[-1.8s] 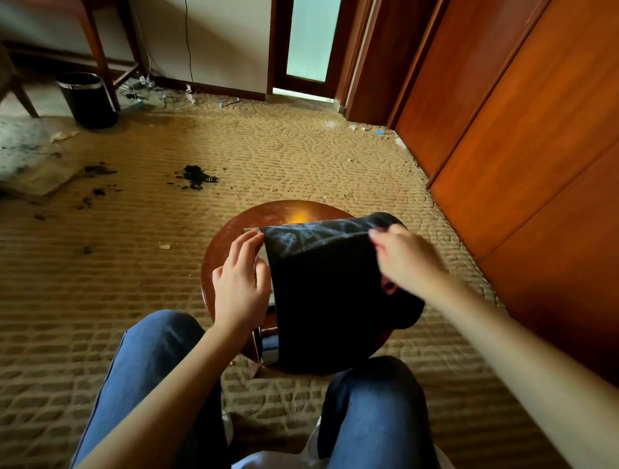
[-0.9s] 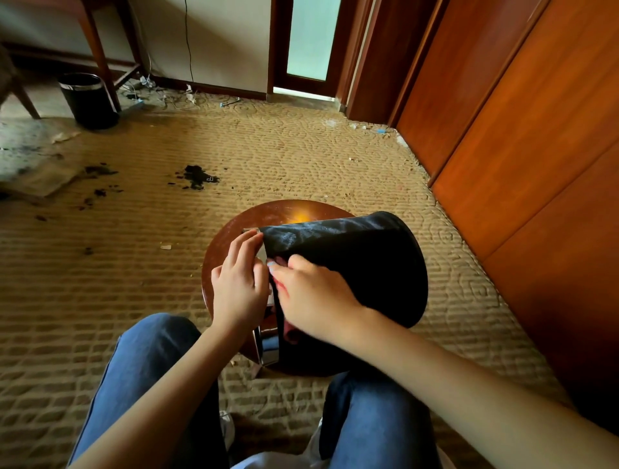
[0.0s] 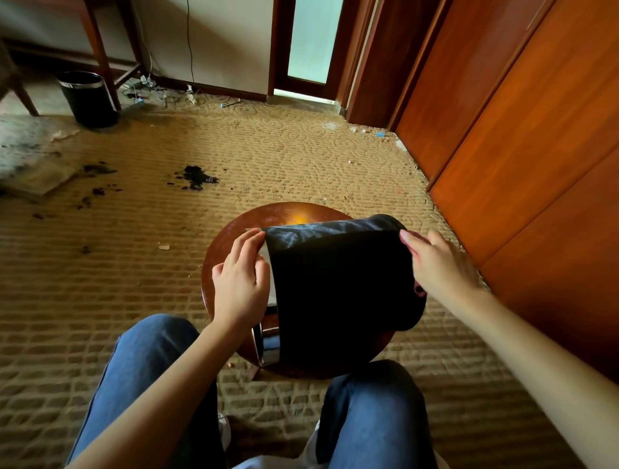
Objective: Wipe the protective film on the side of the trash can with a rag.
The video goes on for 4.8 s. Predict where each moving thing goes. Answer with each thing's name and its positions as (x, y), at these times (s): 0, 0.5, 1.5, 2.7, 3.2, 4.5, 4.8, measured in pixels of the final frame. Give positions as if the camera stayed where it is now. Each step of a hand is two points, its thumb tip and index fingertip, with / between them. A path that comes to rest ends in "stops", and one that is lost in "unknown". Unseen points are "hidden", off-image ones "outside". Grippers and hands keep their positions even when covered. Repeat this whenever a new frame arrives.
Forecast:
red rag: (418, 285) (454, 229) (328, 258) (356, 289) (356, 286) (298, 264) (308, 279)
left hand: (258, 258)/(264, 230) (257, 255)/(263, 229) (255, 259)/(263, 232) (258, 251)/(270, 234) (255, 248)/(255, 227) (254, 244)/(256, 226) (254, 239)/(257, 226)
right hand: (415, 244)/(403, 223) (475, 199)/(489, 222) (333, 270)/(328, 251) (294, 272)/(286, 271) (297, 266)/(289, 264) (319, 260)/(306, 255) (328, 273)/(315, 267)

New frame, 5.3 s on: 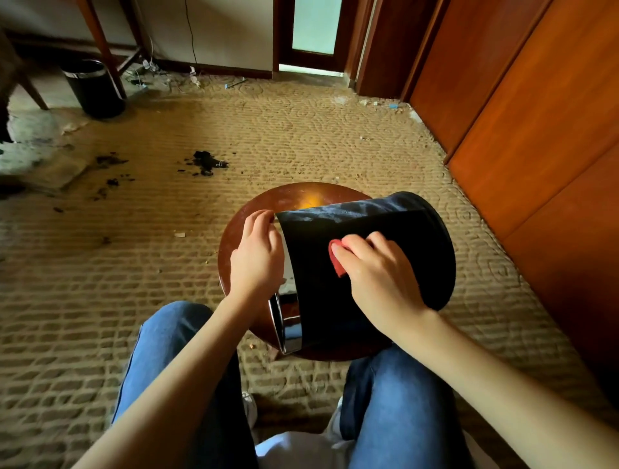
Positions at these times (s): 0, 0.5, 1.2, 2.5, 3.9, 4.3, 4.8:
red rag: (337, 257) (339, 245) (293, 241) (412, 216) (434, 221) (441, 243) (429, 233)
left hand: (272, 224)/(273, 209) (270, 229)/(273, 212) (263, 221)/(267, 204) (263, 221)/(268, 205) (272, 249)/(277, 223) (270, 241)/(276, 218) (272, 242)/(275, 217)
right hand: (360, 254)/(342, 245) (359, 246)/(351, 252) (307, 248)/(296, 241) (427, 218)/(417, 211) (437, 225)/(415, 224) (466, 259)/(451, 243) (452, 243)/(436, 223)

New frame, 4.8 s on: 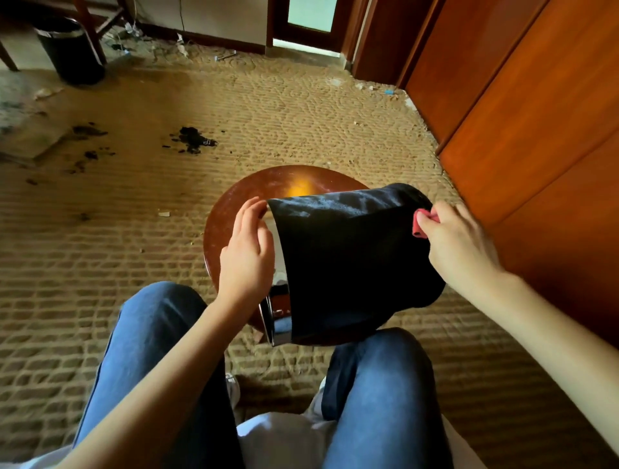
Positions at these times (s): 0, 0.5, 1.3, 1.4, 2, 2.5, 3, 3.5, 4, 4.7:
red rag: (421, 222) (403, 229) (391, 226) (386, 238) (367, 236) (323, 248) (292, 280) (281, 290) (363, 223) (286, 238)
left hand: (261, 225)/(265, 199) (255, 214)/(261, 195) (254, 223)/(262, 199) (257, 222)/(264, 198) (256, 226)/(263, 201) (256, 227)/(264, 201) (253, 217)/(261, 195) (250, 204)/(260, 191) (255, 217)/(263, 195) (252, 215)/(262, 196)
right hand: (443, 233)/(428, 212) (429, 245)/(415, 220) (409, 233)/(400, 226) (408, 250)/(398, 238) (364, 237)/(364, 235) (327, 258)/(320, 244) (290, 282)/(281, 265) (283, 295)/(279, 284) (376, 234)/(366, 219) (295, 244)/(290, 232)

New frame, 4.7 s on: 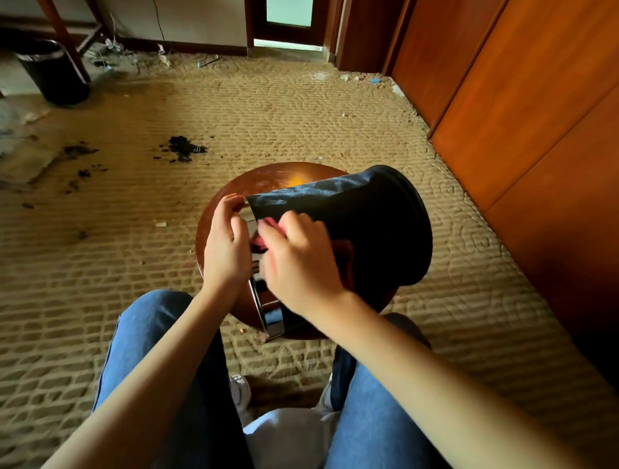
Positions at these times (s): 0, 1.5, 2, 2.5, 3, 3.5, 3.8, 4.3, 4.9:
black trash can with chrome rim: (339, 249) (340, 262) (346, 266) (338, 246) (322, 238) (323, 238) (319, 233) (326, 236) (326, 239)
red rag: (268, 234) (378, 255) (439, 220) (442, 246) (417, 216) (382, 181) (374, 176) (371, 171) (368, 175)
left hand: (233, 215)/(244, 195) (243, 232)/(250, 206) (247, 220)/(246, 237) (245, 184)/(244, 207) (227, 205)/(216, 195) (233, 200)/(227, 185) (228, 192)/(226, 179) (236, 206)/(231, 189) (238, 210)/(231, 189)
right hand: (277, 239)/(272, 228) (380, 220)/(359, 203) (425, 190)/(421, 202) (420, 203)/(417, 214) (418, 176)/(415, 197) (391, 179)/(382, 175) (394, 180)/(380, 180) (387, 171)/(373, 177) (387, 180)/(374, 180)

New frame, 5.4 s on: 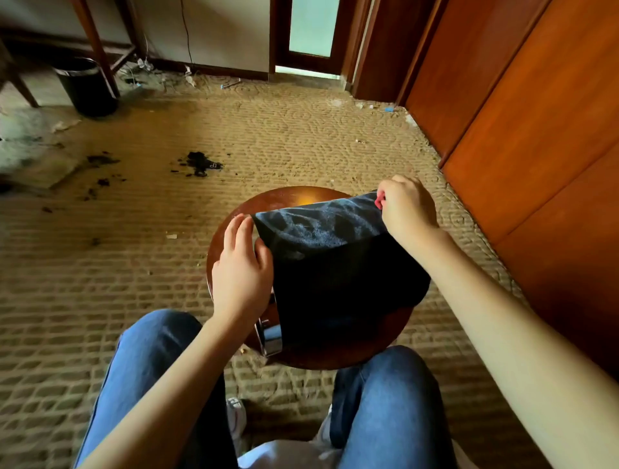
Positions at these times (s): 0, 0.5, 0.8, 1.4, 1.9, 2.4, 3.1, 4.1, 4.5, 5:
red rag: (379, 201) (385, 204) (385, 242) (384, 259) (373, 266) (358, 276) (392, 238) (393, 239) (318, 251) (288, 243)
left hand: (258, 235)/(250, 215) (258, 238)/(250, 216) (255, 232)/(250, 212) (257, 235)/(252, 212) (256, 237)/(251, 212) (253, 235)/(252, 211) (256, 244)/(254, 214) (255, 240)/(255, 213) (250, 231)/(251, 207) (247, 228)/(249, 206)
right hand: (391, 197)/(384, 198) (399, 204)/(385, 205) (396, 247)/(385, 244) (390, 231)/(380, 228) (381, 236)/(372, 232) (368, 248)/(358, 243) (400, 208)/(389, 207) (400, 213)/(390, 211) (325, 256)/(310, 251) (294, 264)/(284, 258)

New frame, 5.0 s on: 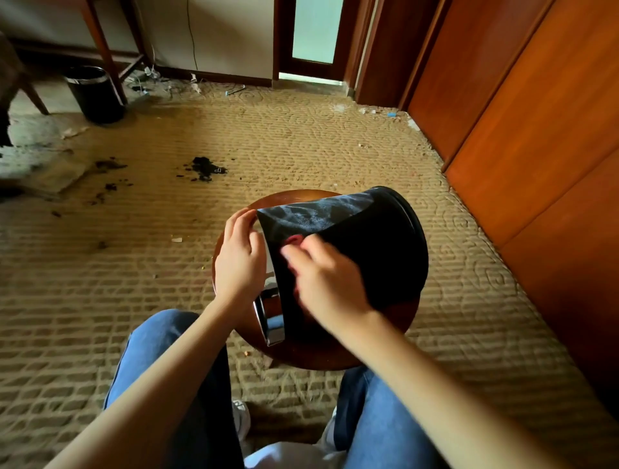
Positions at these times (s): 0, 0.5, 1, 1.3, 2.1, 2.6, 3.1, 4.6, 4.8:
black trash can with chrome rim: (340, 263) (341, 264) (341, 264) (340, 266) (342, 267) (341, 268) (342, 268) (341, 275) (343, 275)
red rag: (293, 244) (281, 241) (278, 247) (405, 240) (291, 246) (340, 230) (397, 225) (394, 238) (386, 212)
right hand: (298, 263)/(289, 258) (281, 261)/(274, 254) (288, 265)/(275, 250) (408, 228)/(396, 217) (295, 260)/(286, 245) (342, 240)/(336, 226) (404, 229)/(395, 219) (405, 228)/(389, 217) (397, 206)/(382, 203)

